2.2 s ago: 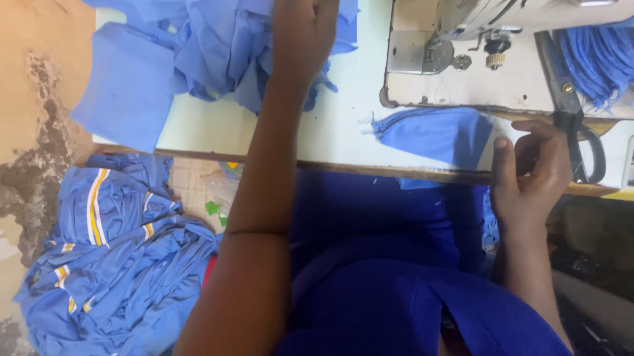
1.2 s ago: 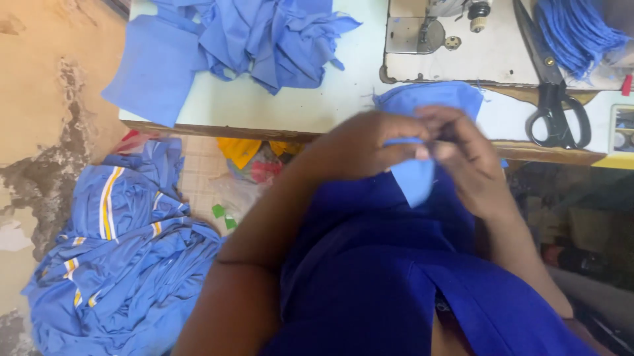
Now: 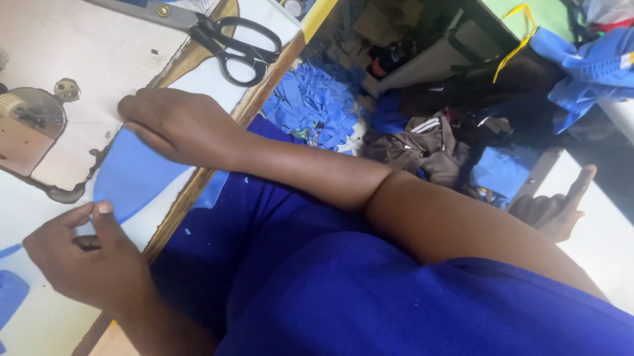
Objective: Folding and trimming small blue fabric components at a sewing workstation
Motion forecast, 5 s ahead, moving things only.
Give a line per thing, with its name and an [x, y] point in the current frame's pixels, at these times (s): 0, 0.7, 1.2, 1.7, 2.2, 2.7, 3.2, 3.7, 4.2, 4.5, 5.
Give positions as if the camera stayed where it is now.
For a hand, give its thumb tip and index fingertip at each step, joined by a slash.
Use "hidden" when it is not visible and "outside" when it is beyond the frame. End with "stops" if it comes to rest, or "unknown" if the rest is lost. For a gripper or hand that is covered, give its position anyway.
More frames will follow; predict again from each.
small curved blue fabric piece: [137, 170] [149, 155] [133, 148] [133, 164] [147, 155] [133, 170] stops
small curved blue fabric piece: hidden hidden hidden hidden hidden hidden outside [139, 290] [218, 242] [199, 248] [213, 258]
left hand: [99, 199]/[91, 209] [94, 206]/[86, 211] [73, 225]/[56, 227] [62, 238]/[50, 244] [73, 243]/[60, 247] outside outside [57, 307]/[71, 309] [14, 284]/outside outside outside
right hand: [127, 127]/[131, 122] outside unknown

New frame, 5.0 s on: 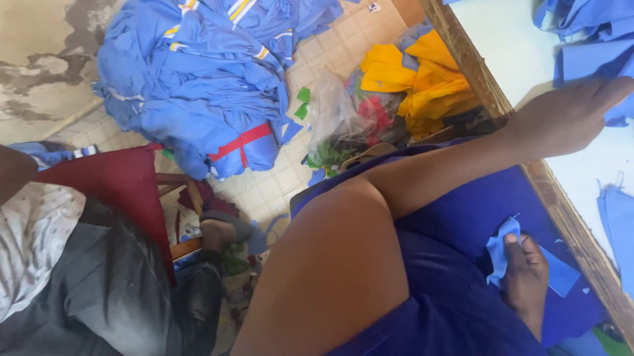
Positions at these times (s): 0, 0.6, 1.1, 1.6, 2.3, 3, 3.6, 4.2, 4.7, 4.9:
small curved blue fabric piece: [500, 249] [488, 254] [484, 256] [470, 250] [463, 241] [469, 245] outside outside stops
left hand: [592, 108]/outside [601, 105]/outside [599, 107]/[627, 87] [588, 111]/[623, 85] [602, 107]/[631, 90] [587, 116]/[620, 84] [602, 92]/[628, 69] outside outside outside
right hand: [511, 235]/[506, 250] [489, 248]/[490, 268] [482, 252]/[485, 271] [457, 279]/[531, 244] [454, 237]/[459, 248] [498, 239]/[485, 239] outside [633, 256]/outside outside outside

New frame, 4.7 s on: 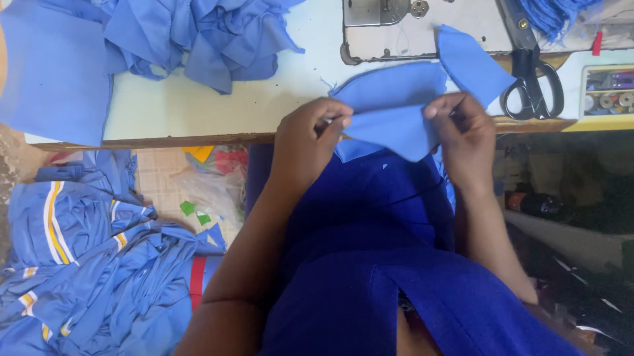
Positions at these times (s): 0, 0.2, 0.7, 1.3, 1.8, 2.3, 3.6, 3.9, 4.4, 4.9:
small curved blue fabric piece: [470, 65] [470, 65] [470, 65] [411, 180] [385, 134] [387, 92] [389, 96] [389, 96] [389, 96] hidden
small curved blue fabric piece: [392, 130] [391, 93] [356, 107] [341, 200] [341, 200] [341, 200] [369, 159] [372, 182] [383, 155] [385, 94]
left hand: [345, 118]/[348, 110] [345, 93]/[345, 92] [297, 123]/[301, 124] [405, 175]/[412, 129] [358, 129]/[357, 125] [330, 78]/[326, 71] [361, 153]/[360, 115] [353, 150]/[359, 151] [363, 145]/[368, 141] [347, 88]/[347, 82]
right hand: [428, 106]/[432, 108] [426, 66]/[429, 66] [445, 87]/[452, 88] [407, 169]/[415, 166] [415, 105]/[420, 104] [421, 82]/[443, 84] [382, 154]/[384, 170] [382, 164]/[401, 182] [417, 129]/[418, 139] [429, 66]/[435, 67]

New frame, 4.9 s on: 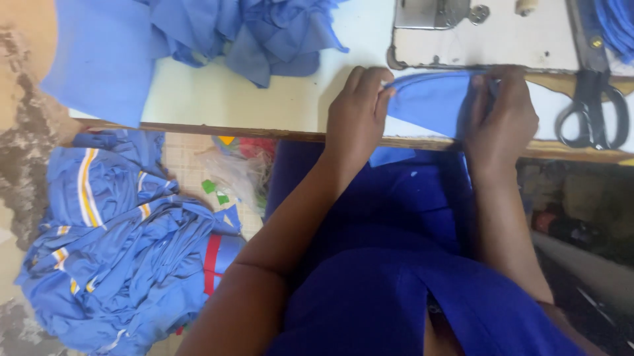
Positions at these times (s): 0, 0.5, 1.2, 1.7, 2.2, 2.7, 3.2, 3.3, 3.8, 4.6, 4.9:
stack of curved blue fabric pieces: [434, 99] [434, 99] [434, 99] [434, 99] [434, 99] [434, 99] [434, 99] [436, 99] [407, 134] [409, 142] [412, 141]
small curved blue fabric piece: hidden hidden hidden [286, 148] [339, 139] [407, 169] [432, 103] [434, 102] hidden hidden hidden
black-handled scissors: [592, 81] [592, 81] [592, 81] [592, 81] [592, 81] [592, 81] [592, 81] [592, 81] [592, 81] [463, 230] [457, 201]
left hand: [392, 92]/[393, 86] [298, 41]/[278, 25] [306, 15]/[295, 3] [277, 107]/[280, 111] [347, 132]/[355, 108] [385, 144]/[389, 138] [390, 94]/[385, 76] [388, 100]/[382, 85] [412, 154]/[398, 167] [424, 157]/[415, 160] [424, 162]/[418, 164]
right hand: [486, 78]/[491, 78] [443, 113]/[477, 77] [392, 157]/[398, 105] [402, 111]/[393, 99] [403, 115]/[394, 96] [435, 148]/[437, 153] [454, 73]/[494, 68] [449, 83]/[485, 75] [457, 130]/[452, 112] [471, 270]/[458, 256] [445, 243]/[456, 231]

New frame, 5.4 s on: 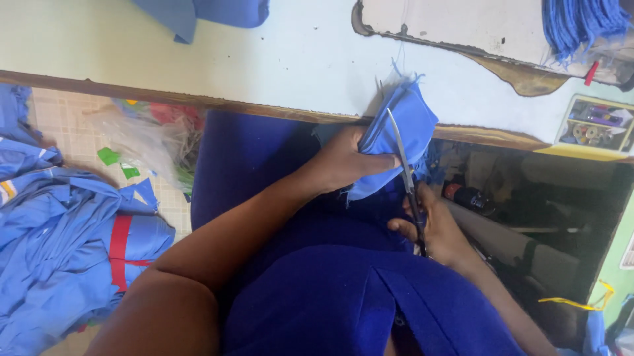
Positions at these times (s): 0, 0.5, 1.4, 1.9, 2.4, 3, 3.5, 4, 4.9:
stack of curved blue fabric pieces: [394, 136] [401, 152] [408, 158] [590, 74] hidden hidden hidden hidden hidden
black-handled scissors: [410, 184] [411, 191] [508, 85] [530, 88] stops
plain blue cloth panel: hidden hidden hidden hidden outside outside outside [572, 353] [466, 310]
blue cloth with yellow and white stripes: hidden hidden hidden hidden hidden outside outside [617, 344] outside
left hand: [396, 164]/[397, 158] [398, 150]/[395, 162] [421, 138]/[428, 144] [616, 47]/[583, 69] outside [489, 140]/[513, 129] [488, 148]/[495, 139] [486, 141]/[494, 133] [468, 293]/[525, 275]
right hand: [390, 223]/[406, 205] [388, 226]/[400, 213] [489, 126]/[515, 127] [578, 112]/[559, 124] outside outside outside outside [450, 315]/[442, 311]

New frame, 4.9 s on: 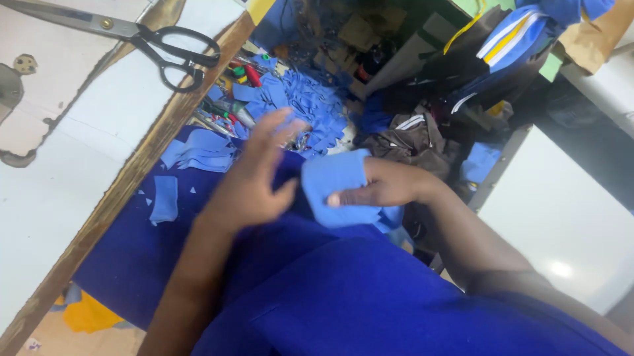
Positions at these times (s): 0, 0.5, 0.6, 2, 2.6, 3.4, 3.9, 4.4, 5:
plain blue cloth panel: [341, 188] [291, 171] [282, 169] [286, 133] [265, 98] [233, 121] [254, 151] [228, 189] [175, 183]
blue cloth with yellow and white stripes: [521, 34] [524, 8] [521, 23] [343, 185] [296, 143] [310, 132] [230, 92] [289, 198] [165, 154]
left hand: [301, 189]/[301, 132] [274, 181]/[293, 172] [244, 164]/[256, 170] [306, 175]/[292, 111] [289, 117]/[257, 93] [294, 119]/[268, 73] [317, 145]/[296, 90] [224, 146]/[230, 125] [208, 157]/[234, 139]
right hand: [346, 201]/[346, 203] [532, 17]/[562, 10] [544, 26]/[560, 29] [339, 157]/[334, 154] [288, 138]/[279, 117] [243, 31]/[223, 34] [299, 68]/[273, 69] [325, 160]/[309, 160] [251, 123]/[252, 118]

